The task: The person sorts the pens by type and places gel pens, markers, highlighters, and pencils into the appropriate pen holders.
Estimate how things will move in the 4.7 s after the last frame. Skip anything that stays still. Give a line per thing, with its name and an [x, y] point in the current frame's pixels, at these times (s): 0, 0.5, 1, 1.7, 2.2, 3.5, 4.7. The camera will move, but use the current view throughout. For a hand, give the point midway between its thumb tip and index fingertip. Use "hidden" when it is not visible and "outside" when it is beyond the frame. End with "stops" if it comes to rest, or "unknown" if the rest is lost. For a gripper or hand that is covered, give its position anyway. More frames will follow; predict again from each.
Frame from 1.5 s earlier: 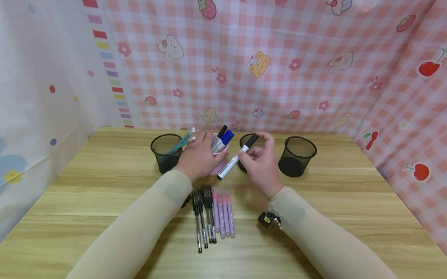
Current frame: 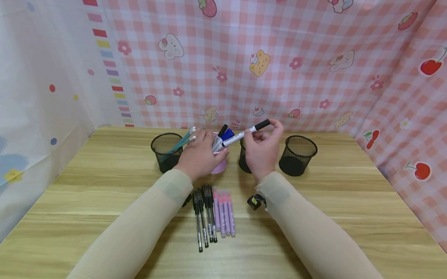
white marker with black cap: [246, 133] [239, 136] [229, 140] [220, 147] [221, 148] [226, 147] [226, 147]
right hand: [254, 124] [247, 127] [238, 130] [229, 136] [229, 137] [246, 135] [246, 141]

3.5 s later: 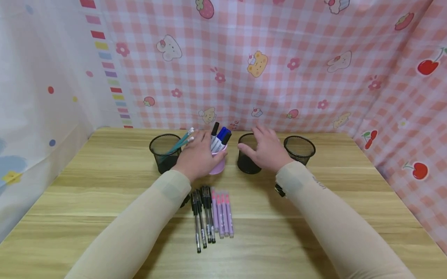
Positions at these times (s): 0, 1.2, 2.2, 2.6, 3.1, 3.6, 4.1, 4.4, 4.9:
clear gel pen with black cap: [196, 223] [196, 223] [196, 223] [196, 223] [184, 226] [178, 215] [198, 191] [210, 174] [222, 152]

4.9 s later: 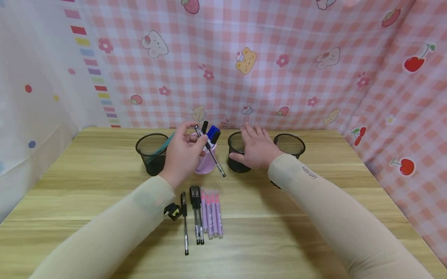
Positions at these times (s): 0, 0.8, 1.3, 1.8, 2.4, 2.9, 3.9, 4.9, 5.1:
clear gel pen with black cap: [210, 151] [214, 137] [219, 135] [227, 140] [231, 146] [233, 147] stops
left hand: [203, 130] [203, 123] [206, 123] [214, 128] [220, 134] [223, 135] [226, 136] [190, 191] [184, 197]

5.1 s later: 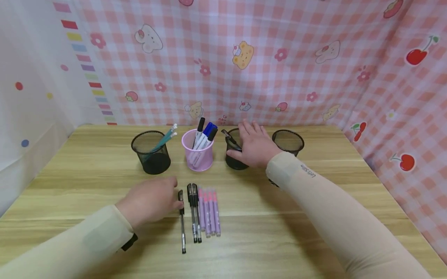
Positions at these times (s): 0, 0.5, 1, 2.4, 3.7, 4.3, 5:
clear gel pen with black cap: [182, 222] [182, 222] [172, 219] [203, 150] [216, 134] [223, 138] [228, 144]
left hand: [181, 195] [184, 203] [181, 203] [202, 142] [210, 128] [218, 134] [222, 137]

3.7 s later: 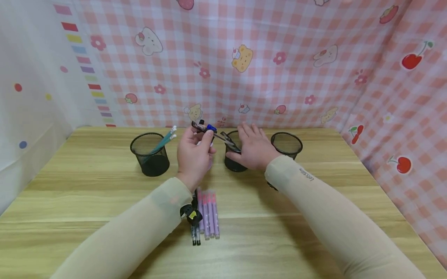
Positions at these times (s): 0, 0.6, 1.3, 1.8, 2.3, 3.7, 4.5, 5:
clear gel pen with black cap: [215, 136] [222, 140] [227, 146] [229, 147] [232, 143] stops
clear gel pen with black cap: [193, 229] [193, 229] [193, 229] [193, 229] [193, 229] [193, 229] [187, 215] [185, 216]
left hand: [210, 130] [218, 136] [221, 139] [221, 139] [222, 140] [190, 194] [189, 196] [187, 198]

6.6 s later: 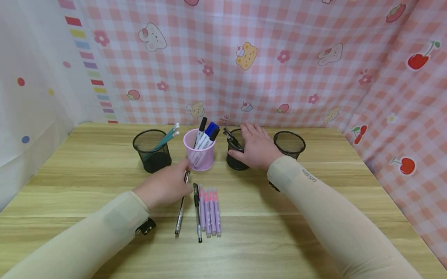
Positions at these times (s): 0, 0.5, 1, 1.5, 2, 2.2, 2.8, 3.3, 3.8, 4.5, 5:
clear gel pen with black cap: [182, 204] [190, 198] [196, 192] [201, 187] [203, 182] [203, 181] [207, 177] [212, 171] [217, 159] [212, 135] [219, 131]
left hand: [192, 177] [195, 171] [198, 165] [199, 161] [200, 158] [199, 158] [201, 154] [205, 149] [206, 138] [195, 123] [200, 123]

